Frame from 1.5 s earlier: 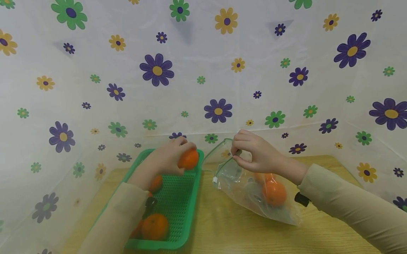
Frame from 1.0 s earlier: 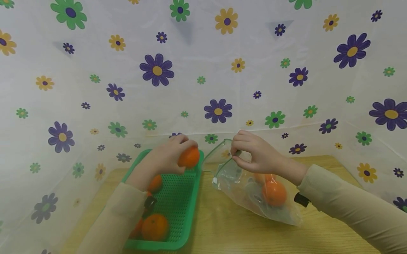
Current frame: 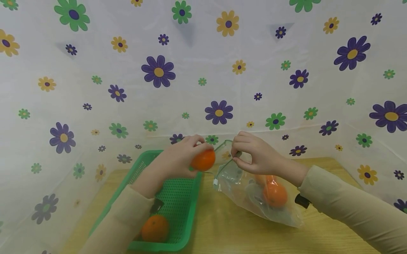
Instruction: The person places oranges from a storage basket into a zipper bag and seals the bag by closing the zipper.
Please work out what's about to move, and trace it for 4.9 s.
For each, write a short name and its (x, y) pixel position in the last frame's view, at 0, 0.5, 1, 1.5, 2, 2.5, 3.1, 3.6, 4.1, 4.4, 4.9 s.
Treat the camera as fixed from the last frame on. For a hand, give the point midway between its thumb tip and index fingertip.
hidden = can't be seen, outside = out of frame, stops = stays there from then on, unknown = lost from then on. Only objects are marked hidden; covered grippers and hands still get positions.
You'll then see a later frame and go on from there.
orange: (203, 159) (209, 160) (212, 162) (215, 164) (215, 165) (216, 167) (256, 186) stops
left hand: (200, 159) (204, 159) (208, 161) (211, 164) (211, 165) (212, 166) (211, 166) (207, 166) (201, 165) (195, 164) (183, 163)

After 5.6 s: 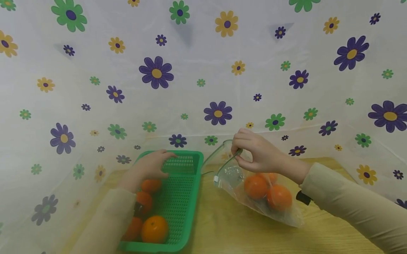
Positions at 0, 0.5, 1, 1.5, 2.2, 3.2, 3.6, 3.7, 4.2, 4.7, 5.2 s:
orange: (152, 183) (152, 183) (152, 183) (153, 184) (153, 185) (154, 184) (157, 184) (157, 184) (158, 182) (160, 180) (162, 180)
left hand: (169, 164) (161, 165) (156, 169) (154, 174) (154, 178) (154, 179) (156, 180) (156, 179) (157, 177) (158, 177) (161, 176)

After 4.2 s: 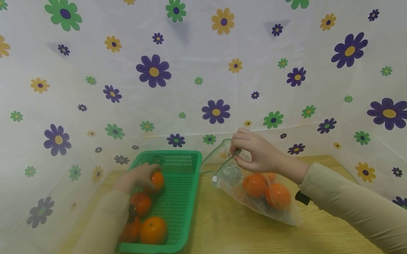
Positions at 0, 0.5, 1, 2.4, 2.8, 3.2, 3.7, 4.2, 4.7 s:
orange: (155, 181) (158, 179) (160, 178) (173, 169) (180, 169) (186, 168) (191, 166) (199, 163) (207, 163)
left hand: (155, 177) (157, 176) (160, 176) (171, 168) (177, 167) (184, 167) (189, 165) (195, 161) (202, 162)

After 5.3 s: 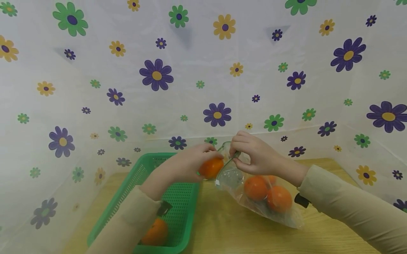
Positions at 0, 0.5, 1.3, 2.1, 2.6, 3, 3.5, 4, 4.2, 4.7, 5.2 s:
orange: (211, 167) (212, 168) (215, 171) (237, 186) stops
left hand: (208, 167) (209, 168) (211, 171) (203, 170) (195, 172) (186, 174) (177, 175) (167, 177) (163, 178) (153, 184) (147, 191)

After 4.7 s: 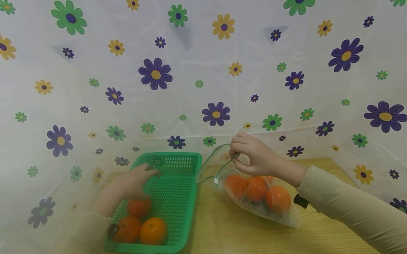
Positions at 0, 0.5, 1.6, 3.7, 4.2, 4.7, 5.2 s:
orange: (139, 206) (139, 206) (141, 206) hidden (155, 188) (166, 178) (177, 171)
left hand: (152, 184) (145, 190) (141, 199) unknown

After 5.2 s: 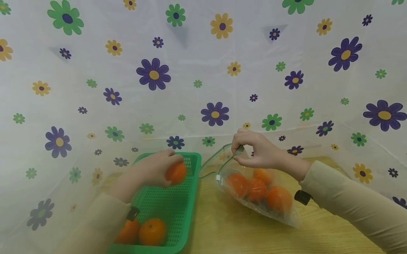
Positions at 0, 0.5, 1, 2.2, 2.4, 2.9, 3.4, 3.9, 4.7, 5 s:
orange: (176, 172) (185, 165) (194, 162) (205, 166) (208, 166) (210, 168) (216, 178) stops
left hand: (173, 171) (182, 163) (191, 161) (202, 164) (203, 165) (205, 165) (202, 166) (195, 168) (177, 177) (173, 178)

